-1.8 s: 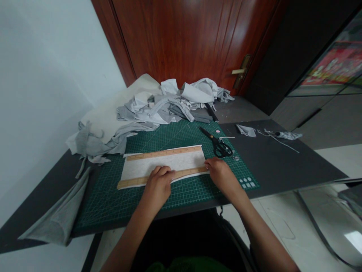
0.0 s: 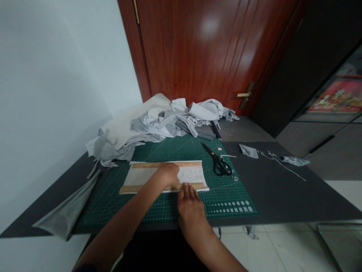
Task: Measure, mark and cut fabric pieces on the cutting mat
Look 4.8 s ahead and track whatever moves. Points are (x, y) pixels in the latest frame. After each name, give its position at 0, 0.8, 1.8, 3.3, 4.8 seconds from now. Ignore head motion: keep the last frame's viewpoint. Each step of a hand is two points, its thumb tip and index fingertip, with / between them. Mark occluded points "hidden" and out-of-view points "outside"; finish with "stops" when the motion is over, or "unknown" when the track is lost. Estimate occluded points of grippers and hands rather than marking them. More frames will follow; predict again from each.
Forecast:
left hand: (178, 182)/(177, 178) (187, 169)/(190, 167) (179, 164)/(190, 164) stops

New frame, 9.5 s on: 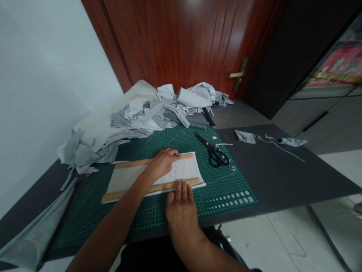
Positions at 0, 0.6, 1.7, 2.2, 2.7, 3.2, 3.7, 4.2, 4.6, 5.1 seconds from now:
pink tailor's chalk: hidden hidden hidden hidden hidden hidden (164, 163) (193, 150) hidden hidden
right hand: (172, 197)/(172, 194) (172, 197)/(171, 195) (171, 199)/(172, 194) (171, 199)/(171, 195) (172, 200)/(171, 199) (131, 262)/(134, 263) (163, 166)/(160, 165) (193, 150)/(192, 151) stops

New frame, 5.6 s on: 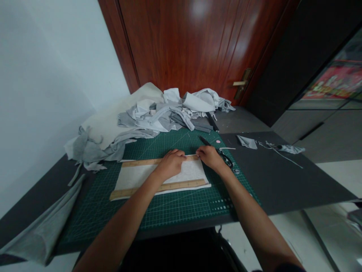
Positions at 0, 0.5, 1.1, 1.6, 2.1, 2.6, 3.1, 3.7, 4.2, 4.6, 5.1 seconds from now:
pink tailor's chalk: hidden hidden hidden hidden (208, 148) (209, 145) (206, 149) (204, 167) (207, 178) stops
left hand: (179, 161)/(188, 163) (179, 161)/(188, 163) (179, 161)/(187, 163) (179, 162)/(188, 163) (180, 161)/(189, 162) (184, 161)/(189, 157) (195, 173)/(198, 169) (198, 185)/(198, 182) (197, 184)/(197, 182) (197, 185)/(197, 183) (197, 184)/(194, 184)
right hand: (199, 153)/(196, 156) (199, 154)/(196, 157) (200, 154)/(197, 157) (200, 156)/(198, 159) (207, 148)/(206, 150) (207, 144)/(207, 144) (204, 149)/(206, 150) (202, 169)/(203, 170) (207, 181)/(206, 180) stops

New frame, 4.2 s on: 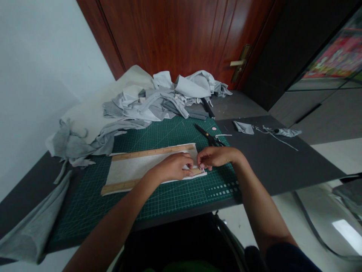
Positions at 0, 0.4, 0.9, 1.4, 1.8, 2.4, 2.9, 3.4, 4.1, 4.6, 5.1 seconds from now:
right hand: (202, 170)/(201, 169) (202, 172)/(202, 170) (202, 170)/(201, 168) (202, 171)/(201, 169) (202, 172)/(201, 169) (202, 172)/(200, 169) (203, 177)/(202, 174) (203, 175)/(202, 174) (202, 174)/(200, 172) (205, 173)/(201, 172) (196, 137)/(204, 140)

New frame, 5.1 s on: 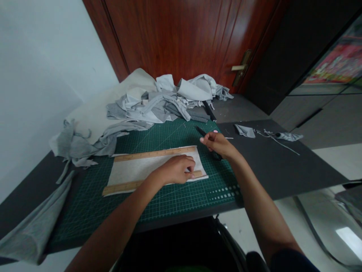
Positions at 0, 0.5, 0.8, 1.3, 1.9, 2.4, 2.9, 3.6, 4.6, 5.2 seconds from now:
wooden ruler: (156, 153) (156, 153) (156, 153) (156, 155) (155, 157) (157, 155) (157, 155) (156, 152) (193, 129) (191, 130)
left hand: (193, 177)/(190, 176) (195, 173)/(190, 174) (182, 154)/(180, 155) (181, 157)/(179, 156) (181, 158)/(180, 157) (181, 157)/(180, 156) (181, 157)/(179, 154) (194, 172)/(192, 159) (191, 176)/(184, 151) (188, 175)/(182, 150)
right hand: (198, 140)/(205, 143) (190, 141)/(190, 143) (188, 151)/(187, 150) (189, 152)/(188, 151) (190, 153)/(189, 153) (191, 151)/(191, 151) (193, 149)/(193, 149) (193, 147)/(193, 150) (213, 137)/(214, 139) (182, 173)/(182, 170)

